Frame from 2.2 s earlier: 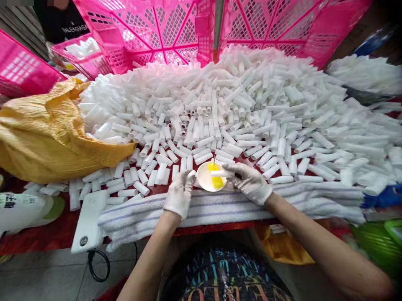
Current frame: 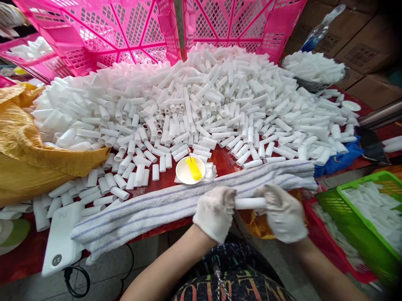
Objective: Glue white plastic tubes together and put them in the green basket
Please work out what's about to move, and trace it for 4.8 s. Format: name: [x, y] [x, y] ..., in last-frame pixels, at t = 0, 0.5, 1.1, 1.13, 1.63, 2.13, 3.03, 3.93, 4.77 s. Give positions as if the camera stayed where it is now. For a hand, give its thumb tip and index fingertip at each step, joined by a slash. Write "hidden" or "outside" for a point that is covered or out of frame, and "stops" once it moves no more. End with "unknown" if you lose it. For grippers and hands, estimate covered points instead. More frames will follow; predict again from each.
white plastic tube: [252, 164] [252, 165] [216, 170] [212, 171] [203, 162] [201, 168] [209, 169] [226, 191] [231, 198]
white plastic tube: hidden [160, 167] [167, 172] [170, 172] [171, 172] [170, 171] [174, 178] [209, 195] [220, 201]
left hand: [224, 189]/[227, 190] [165, 170]/[159, 162] [167, 174]/[164, 167] [169, 174]/[167, 168] [173, 173]/[171, 168] [173, 172]/[171, 167] [180, 177]/[177, 174] [206, 178]/[205, 199] [222, 187]/[227, 204]
right hand: [264, 191]/[258, 198] [259, 165]/[259, 163] [219, 174]/[219, 170] [214, 175]/[214, 173] [204, 165]/[201, 160] [202, 170]/[199, 164] [208, 171]/[215, 175] [232, 178]/[228, 184] [234, 184]/[232, 196]

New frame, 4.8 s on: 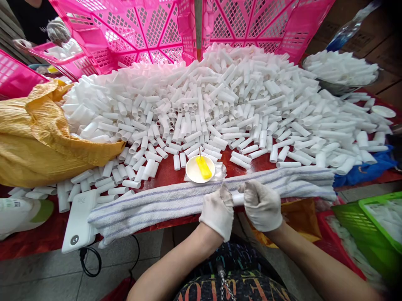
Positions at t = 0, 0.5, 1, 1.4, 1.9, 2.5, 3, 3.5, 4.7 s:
white plastic tube: [240, 163] [240, 163] [221, 163] [206, 164] [208, 168] [210, 176] [211, 193] [232, 198] hidden
white plastic tube: hidden hidden [176, 168] [182, 167] [180, 168] [184, 174] [200, 193] [221, 200] hidden
white plastic tube: hidden hidden hidden hidden hidden [180, 157] [180, 157] [180, 157] [175, 166]
left hand: [232, 187]/[235, 204] [172, 165]/[181, 161] [178, 169]/[178, 163] [184, 170]/[182, 163] [182, 169]/[181, 162] [190, 176]/[187, 170] [207, 178]/[206, 198] [223, 179]/[229, 202] [178, 167]/[175, 161]

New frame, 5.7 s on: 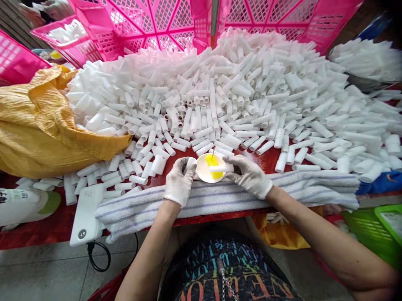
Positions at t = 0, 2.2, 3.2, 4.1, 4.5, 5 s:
white plastic tube: hidden hidden [222, 169] [238, 173] [248, 176] [248, 182]
white plastic tube: hidden [167, 161] hidden [218, 179] [213, 177] [227, 186]
left hand: [196, 164]/[191, 160] [177, 160]/[169, 155] unknown

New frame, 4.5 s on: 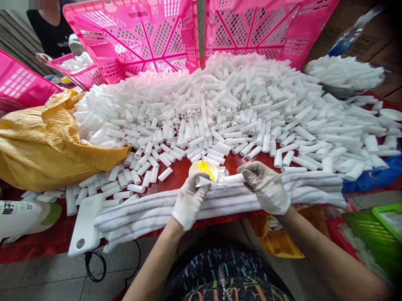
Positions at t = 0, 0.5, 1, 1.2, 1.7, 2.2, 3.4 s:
white plastic tube: [234, 179] [234, 184] [230, 200] [235, 200] [258, 208] hidden hidden
white plastic tube: [204, 181] [217, 190] [220, 202] [224, 201] [245, 210] hidden hidden
white plastic tube: hidden hidden hidden hidden hidden [280, 159] [211, 174]
white plastic tube: [165, 174] [165, 174] [165, 174] [165, 174] [165, 174] [172, 173] [182, 170]
left hand: [210, 183]/[208, 177] [222, 195]/[221, 185] [225, 182]/[223, 209] [227, 185]/[225, 206] [243, 198]/[244, 204] [177, 173]/[174, 168] [186, 168]/[185, 166]
right hand: [240, 170]/[239, 172] [240, 173]/[239, 176] [229, 196]/[239, 202] [236, 190]/[240, 201] [262, 193]/[258, 202] [269, 158]/[266, 154] [215, 176]/[212, 171]

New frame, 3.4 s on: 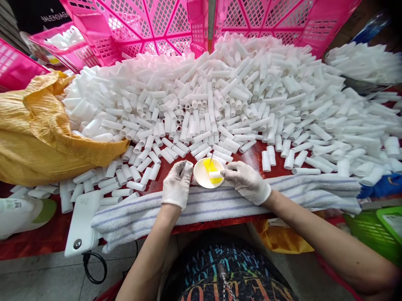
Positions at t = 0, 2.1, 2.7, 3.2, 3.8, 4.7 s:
white plastic tube: [218, 174] [311, 221] hidden hidden hidden hidden
white plastic tube: [187, 169] [293, 228] hidden hidden hidden hidden
white plastic tube: hidden hidden [260, 151] [244, 158] [221, 168] [219, 177]
white plastic tube: hidden hidden [176, 170] [192, 171] [193, 165] [188, 170]
left hand: [191, 166]/[189, 163] [207, 183]/[205, 174] [179, 171]/[174, 165] [197, 169]/[192, 167] [196, 166]/[193, 162] [192, 169]/[188, 165]
right hand: [222, 176]/[219, 170] [309, 204]/[304, 202] [254, 161]/[255, 154] unknown

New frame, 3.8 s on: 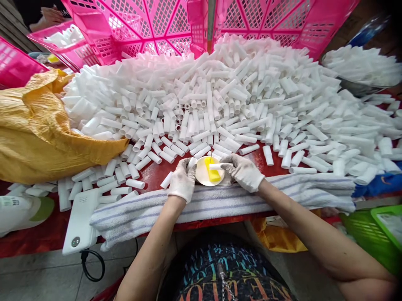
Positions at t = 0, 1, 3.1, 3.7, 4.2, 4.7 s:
white plastic tube: [219, 166] [217, 175] hidden hidden hidden hidden
white plastic tube: hidden hidden [274, 155] [274, 152] [217, 169] [218, 172]
white plastic tube: hidden hidden [174, 176] [186, 172] stops
left hand: [195, 164]/[192, 161] [191, 168]/[187, 164] [180, 175]/[170, 163] [186, 173]/[183, 171] [190, 173]/[189, 166] [192, 173]/[191, 166]
right hand: [218, 166]/[220, 164] [222, 179]/[219, 174] unknown

